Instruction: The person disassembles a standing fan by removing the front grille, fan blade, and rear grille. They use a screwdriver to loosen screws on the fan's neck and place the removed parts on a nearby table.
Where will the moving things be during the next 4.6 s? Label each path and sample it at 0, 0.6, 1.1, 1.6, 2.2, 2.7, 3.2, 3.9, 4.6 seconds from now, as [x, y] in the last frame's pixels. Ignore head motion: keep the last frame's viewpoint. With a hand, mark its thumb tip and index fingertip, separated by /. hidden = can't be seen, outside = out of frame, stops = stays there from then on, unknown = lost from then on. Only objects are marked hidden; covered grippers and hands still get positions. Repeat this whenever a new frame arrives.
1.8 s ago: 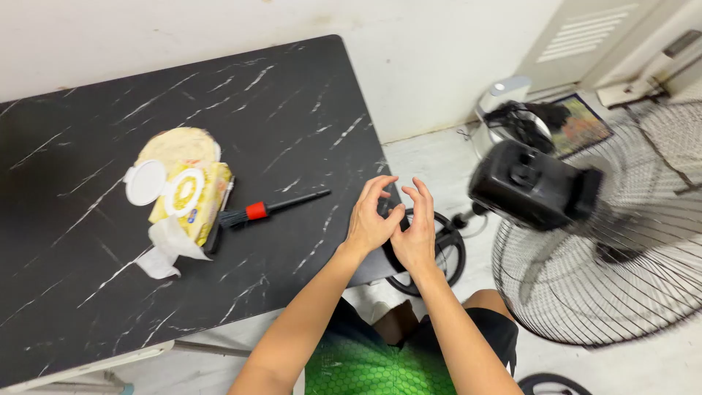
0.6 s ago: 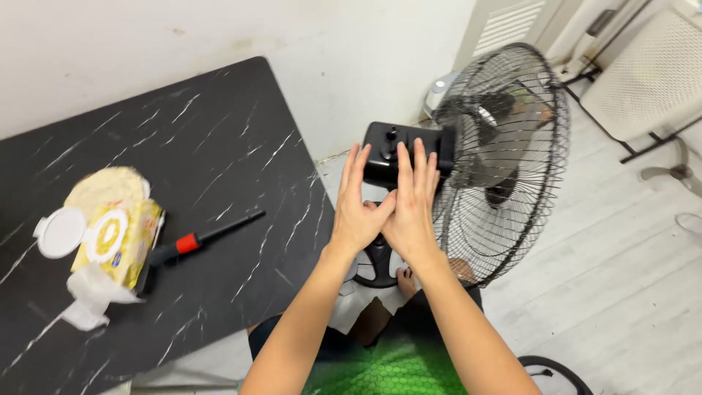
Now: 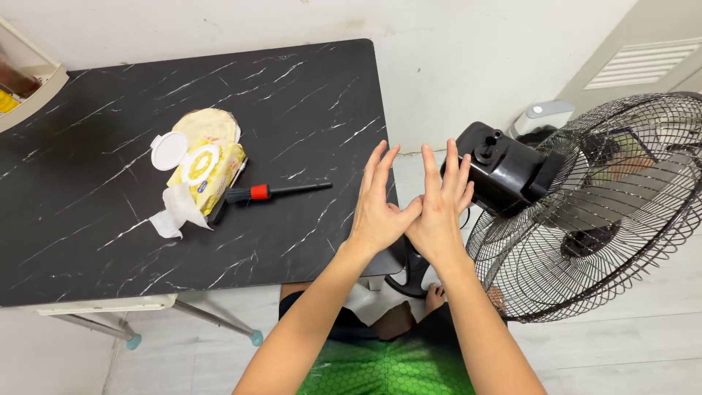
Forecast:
black brush with red band: [273, 192] [273, 192] [273, 192] [296, 184] [280, 180] [283, 187] stops
black-handled screwdriver: [225, 199] [225, 199] [231, 192] [238, 185] [253, 164] [353, 176] [367, 196] [373, 185] [378, 220]
left hand: [419, 202]/[395, 147] [393, 195]/[390, 172] [257, 195]/[248, 180] [240, 216]/[228, 187] [252, 194]/[237, 166] [356, 202]/[335, 166] [375, 223]/[373, 194] [418, 199]/[421, 157] [514, 200]/[495, 153]
right hand: [387, 207]/[426, 147] [377, 197]/[391, 155] [264, 214]/[249, 174] [270, 202]/[252, 189] [268, 185]/[265, 171] [345, 187]/[348, 178] [368, 209]/[374, 207] [411, 189]/[421, 164] [570, 189]/[577, 189]

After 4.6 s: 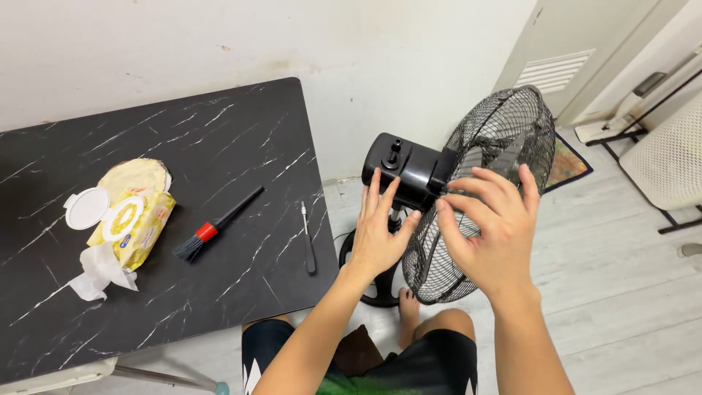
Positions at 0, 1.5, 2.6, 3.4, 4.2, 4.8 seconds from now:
black standing fan: [437, 179] [420, 187] [391, 137] [394, 147] stops
round black wire front grille: [494, 203] [474, 189] [413, 176] [406, 187] stops
left hand: [418, 216]/[396, 176] [462, 276]/[406, 219] [283, 180]/[301, 195] [289, 172]/[304, 180] [296, 172]/[313, 174] [293, 175]/[309, 171]
right hand: [441, 204]/[446, 203] [455, 200]/[456, 192] [512, 110]/[506, 114] [505, 110]/[507, 123] [512, 106]/[509, 117] [512, 114]/[503, 120]

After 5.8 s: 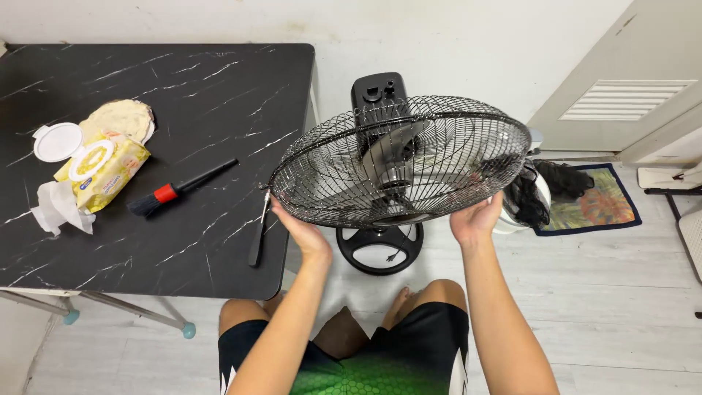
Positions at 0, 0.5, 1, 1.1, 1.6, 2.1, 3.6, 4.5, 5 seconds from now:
round black wire front grille: [399, 189] [392, 192] [390, 200] [390, 200] [383, 199] [382, 201] [397, 185] [399, 197] [411, 238]
left hand: [274, 210]/[278, 187] [341, 213]/[363, 206] [346, 206]/[357, 205] [347, 207]/[360, 206] [352, 203]/[382, 204] [365, 207]/[393, 203] [331, 208]/[342, 208] [324, 227]/[336, 225] [280, 243]/[323, 233]
right hand: [494, 182]/[473, 169] [438, 194]/[431, 193] [442, 199]/[429, 204] [443, 201]/[429, 205] [441, 199]/[428, 201] [431, 206]/[424, 200] [442, 196]/[424, 196] [461, 208]/[439, 209] [493, 218]/[477, 234]

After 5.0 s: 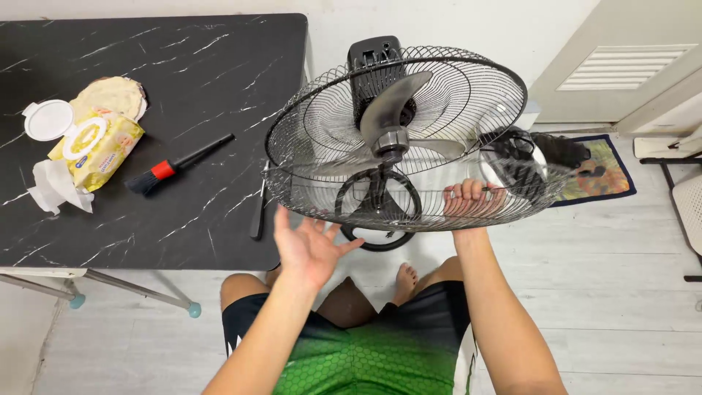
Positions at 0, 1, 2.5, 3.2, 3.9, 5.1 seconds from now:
round black wire front grille: [411, 203] [175, 162] [187, 89] [204, 86] [200, 84] [212, 87]
left hand: [282, 206]/[324, 198] outside/[48, 100] [80, 132]/[102, 113] [132, 130]/[108, 120] [190, 128]/[142, 103] [326, 155]/[320, 138]
right hand: [493, 180]/[477, 196] [361, 143]/[351, 176] [243, 118]/[265, 109] [250, 114]/[260, 107] [244, 130]/[270, 123] [348, 147]/[355, 141]

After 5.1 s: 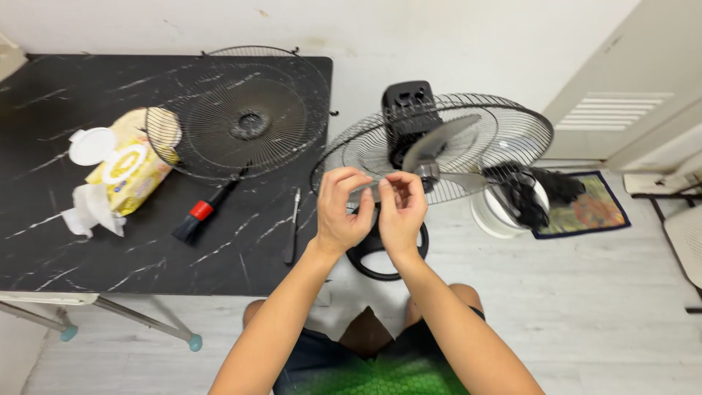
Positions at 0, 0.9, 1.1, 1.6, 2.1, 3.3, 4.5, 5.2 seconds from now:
translucent gray fan blade: [423, 165] [416, 167] [416, 166] [418, 168] [417, 165] [413, 166] [409, 163] [415, 165]
black blade cap: [428, 183] [414, 184] [414, 183] [419, 187] [418, 183] [410, 185] [408, 182] [413, 180]
left hand: [368, 188]/[366, 174] [414, 165]/[413, 159] [415, 164]/[415, 159] [418, 168]/[417, 162] [413, 167]/[412, 161] [410, 165]/[412, 159] [402, 165]/[406, 162] [411, 170]/[412, 164]
right hand: [382, 181]/[389, 176] [418, 183]/[404, 198] [416, 183]/[409, 201] [410, 193]/[424, 201] [411, 183]/[424, 192] [422, 181]/[396, 193] [410, 176]/[396, 186] [403, 196]/[409, 199]

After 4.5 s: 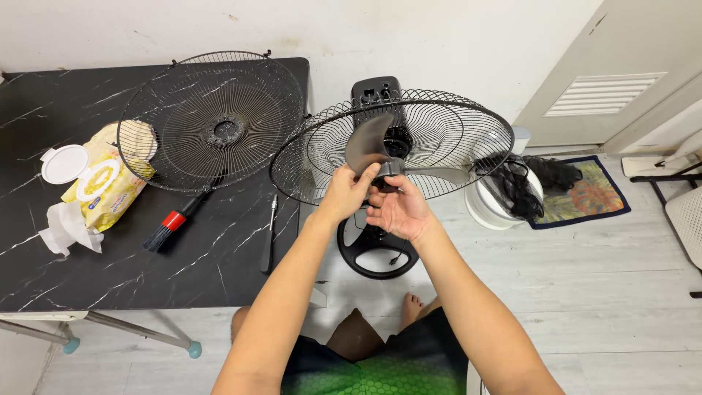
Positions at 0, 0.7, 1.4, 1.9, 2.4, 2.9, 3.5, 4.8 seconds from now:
translucent gray fan blade: [389, 162] [396, 165] [394, 167] [393, 165] [401, 160] [404, 159] [405, 160] [399, 163]
black blade cap: [388, 182] [396, 180] [396, 184] [395, 182] [406, 176] [409, 173] [408, 176] [401, 179]
left hand: [377, 166]/[382, 162] [385, 171]/[387, 164] [383, 173]/[386, 164] [380, 170]/[379, 165] [392, 162]/[390, 159] [396, 164]/[395, 157] [398, 162]/[398, 155] [387, 167]/[388, 161]
right hand: [387, 176]/[373, 188] [382, 197]/[388, 200] [381, 195]/[393, 207] [380, 186]/[400, 199] [395, 176]/[407, 186] [413, 167]/[409, 180] [428, 167]/[404, 188] [416, 188]/[410, 188]

